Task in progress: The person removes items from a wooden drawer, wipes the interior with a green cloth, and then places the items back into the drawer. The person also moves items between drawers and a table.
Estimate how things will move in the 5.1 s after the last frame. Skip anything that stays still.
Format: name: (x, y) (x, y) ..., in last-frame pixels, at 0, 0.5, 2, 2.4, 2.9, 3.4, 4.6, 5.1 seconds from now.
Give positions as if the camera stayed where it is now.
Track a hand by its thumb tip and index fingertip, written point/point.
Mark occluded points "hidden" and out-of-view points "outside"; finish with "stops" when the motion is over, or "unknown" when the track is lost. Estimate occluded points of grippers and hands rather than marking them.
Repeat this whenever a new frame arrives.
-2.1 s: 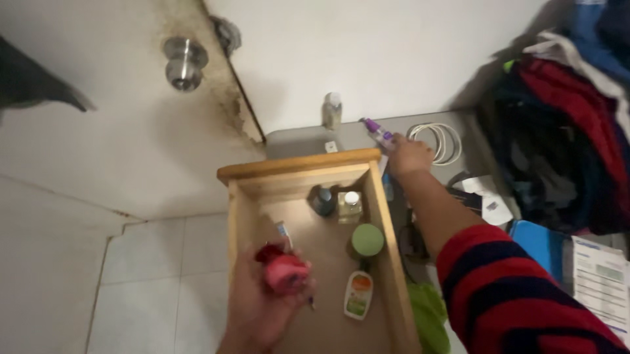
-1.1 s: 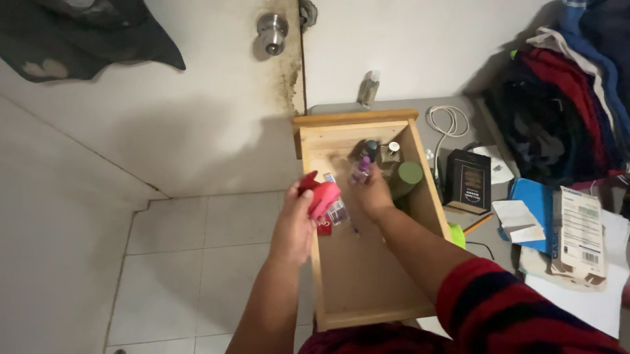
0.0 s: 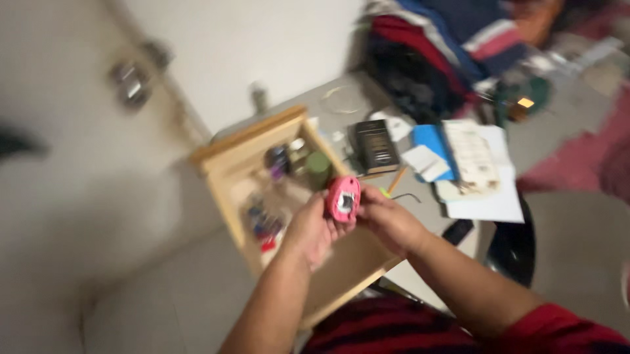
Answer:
pink and red plastic gadget: (344, 200) (532, 284) outside outside outside outside outside outside
left hand: (322, 189)/(344, 193) (529, 268)/(526, 252) outside outside outside outside outside outside
right hand: (357, 208)/(342, 188) (556, 281)/(527, 259) outside outside outside outside outside outside

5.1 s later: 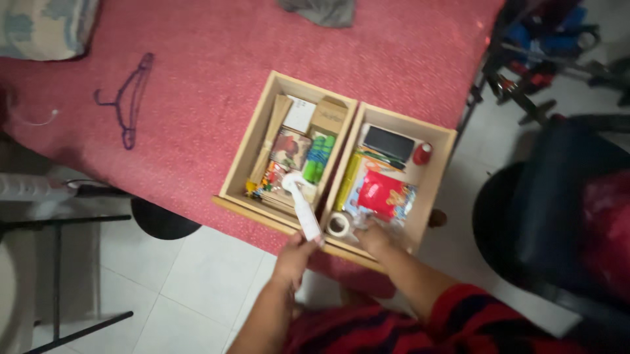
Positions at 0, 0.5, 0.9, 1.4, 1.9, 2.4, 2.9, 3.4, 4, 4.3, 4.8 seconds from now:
white trigger spray bottle: (303, 209) (292, 237) (287, 239) (271, 255) (213, 281) (191, 323) outside (226, 348) (242, 284) (246, 264) (247, 251)
white toilet paper roll: (340, 225) (340, 225) (329, 228) (338, 236) outside outside outside outside (218, 341) (254, 270) (259, 250)
bunch of yellow and blue combs: (348, 181) (348, 181) (348, 181) (348, 181) (348, 181) (348, 181) (348, 181) (348, 181) (348, 181) (348, 181) (339, 203)
left hand: (320, 240)/(320, 232) (311, 268)/(309, 258) (309, 264)/(308, 259) (304, 265)/(304, 257) (278, 249)/(274, 240) (265, 262)/(261, 248) (265, 285)/(260, 271) (297, 292)/(292, 270) (294, 287)/(300, 272) (294, 285)/(298, 273) (294, 280)/(299, 268)
right hand: (355, 233)/(364, 223) (347, 224)/(352, 215) (350, 227)/(353, 217) (393, 226)/(397, 217) (310, 233)/(308, 219) (297, 260)/(292, 248) (287, 308)/(281, 270) (316, 271)/(304, 266) (351, 218)/(347, 214) (350, 211)/(345, 214) (342, 211)/(346, 213)

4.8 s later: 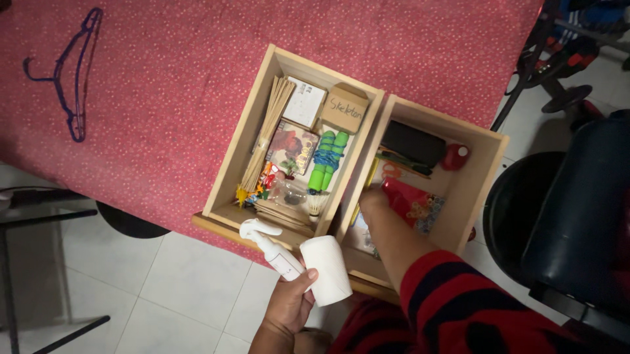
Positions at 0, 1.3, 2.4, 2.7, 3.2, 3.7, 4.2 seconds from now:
white trigger spray bottle: (276, 253) (223, 266) (286, 256) (306, 226) (293, 226) outside outside
white toilet paper roll: (326, 270) (283, 286) (341, 277) (360, 247) (348, 241) outside outside
bunch of yellow and blue combs: (370, 178) (384, 240) (411, 200) (385, 178) (411, 186) outside outside
left hand: (314, 271)/(317, 255) (268, 291)/(277, 264) (329, 281)/(330, 252) (347, 251)/(347, 226) (334, 245)/(337, 222) outside/(212, 353) outside
right hand: (355, 185)/(357, 187) (398, 191)/(385, 184) (383, 175)/(384, 174) (366, 171)/(367, 169) (405, 155)/(397, 165) (242, 263)/(238, 262) outside

